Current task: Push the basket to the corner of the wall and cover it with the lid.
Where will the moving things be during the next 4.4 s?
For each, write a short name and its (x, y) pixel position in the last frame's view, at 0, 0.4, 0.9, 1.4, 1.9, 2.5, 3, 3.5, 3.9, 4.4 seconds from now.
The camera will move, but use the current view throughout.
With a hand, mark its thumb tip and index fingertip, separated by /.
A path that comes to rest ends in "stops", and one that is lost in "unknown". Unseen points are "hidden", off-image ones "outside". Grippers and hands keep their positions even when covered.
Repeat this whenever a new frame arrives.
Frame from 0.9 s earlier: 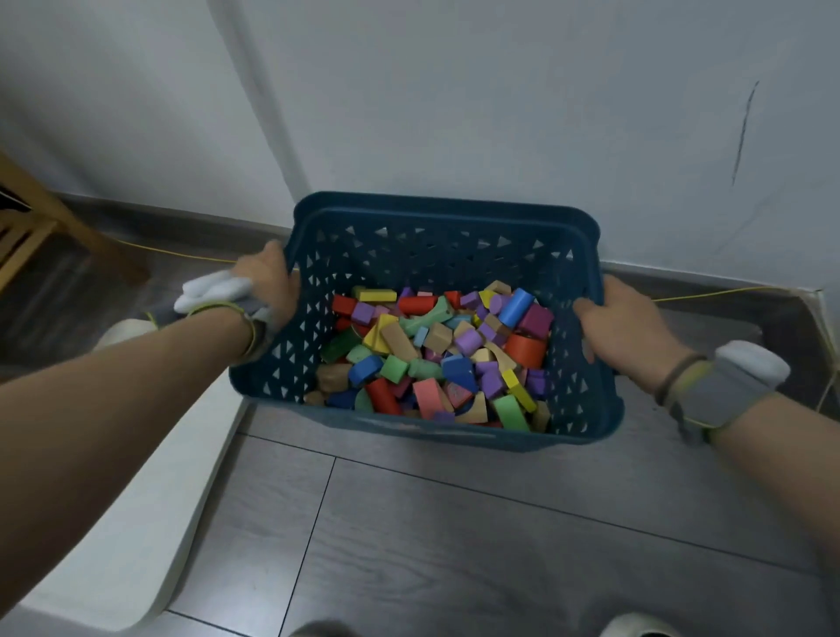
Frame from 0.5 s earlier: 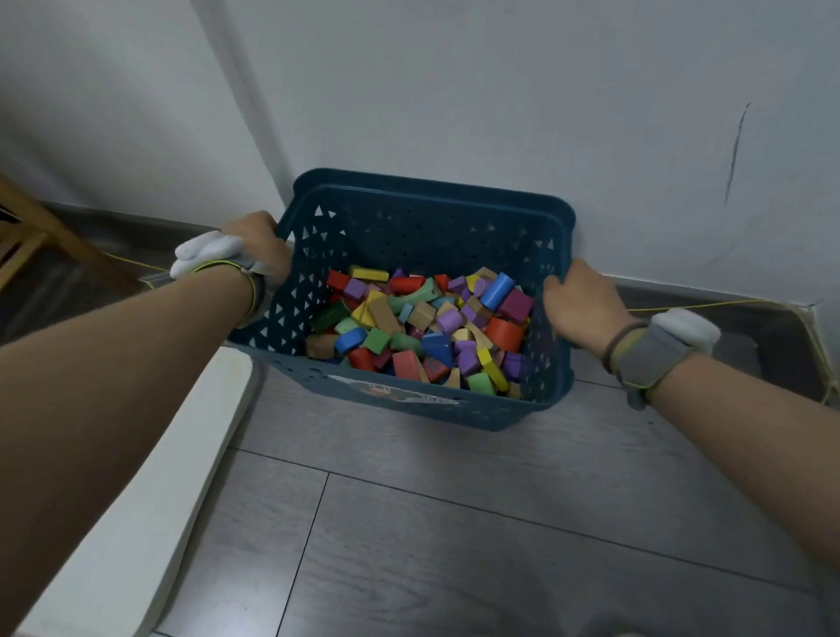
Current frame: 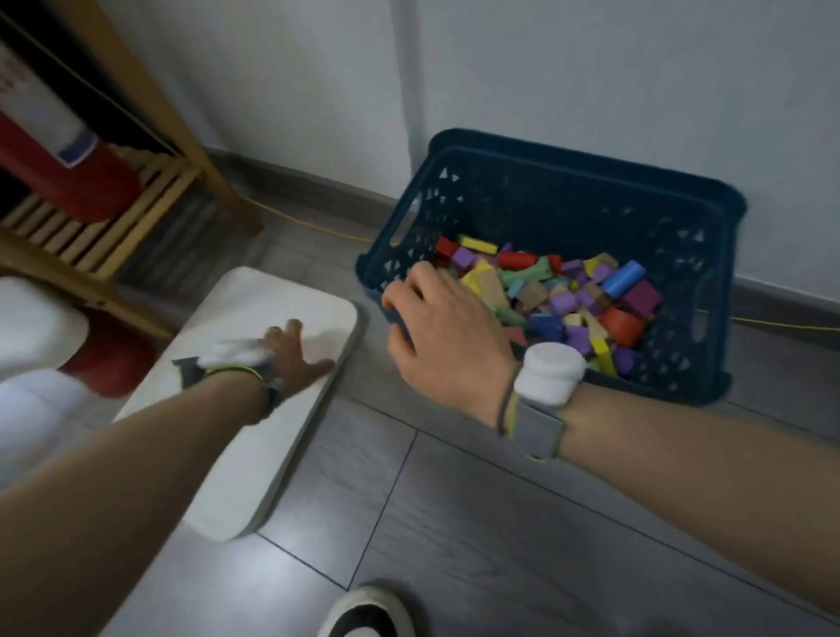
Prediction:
white rectangular plastic lid: (236, 394) (219, 391) (222, 371) (227, 299) (334, 197) (642, 253) (614, 258) (587, 250) (583, 250) (575, 252)
left hand: (333, 366)/(292, 329) (317, 393)/(295, 349) (287, 334)/(285, 327) (232, 258)/(235, 259) (313, 211)/(346, 171) (416, 203)/(365, 166) (406, 210)/(381, 232) (394, 201)/(378, 221) (411, 183)/(388, 209) (401, 169)/(384, 207)
right hand: (400, 321)/(393, 303) (354, 358)/(337, 344) (339, 333)/(335, 310) (353, 187)/(360, 219) (527, 108)/(485, 107) (782, 322)/(710, 257) (735, 289)/(712, 300) (727, 273)/(706, 295) (755, 212)/(739, 243) (761, 201)/(744, 231)

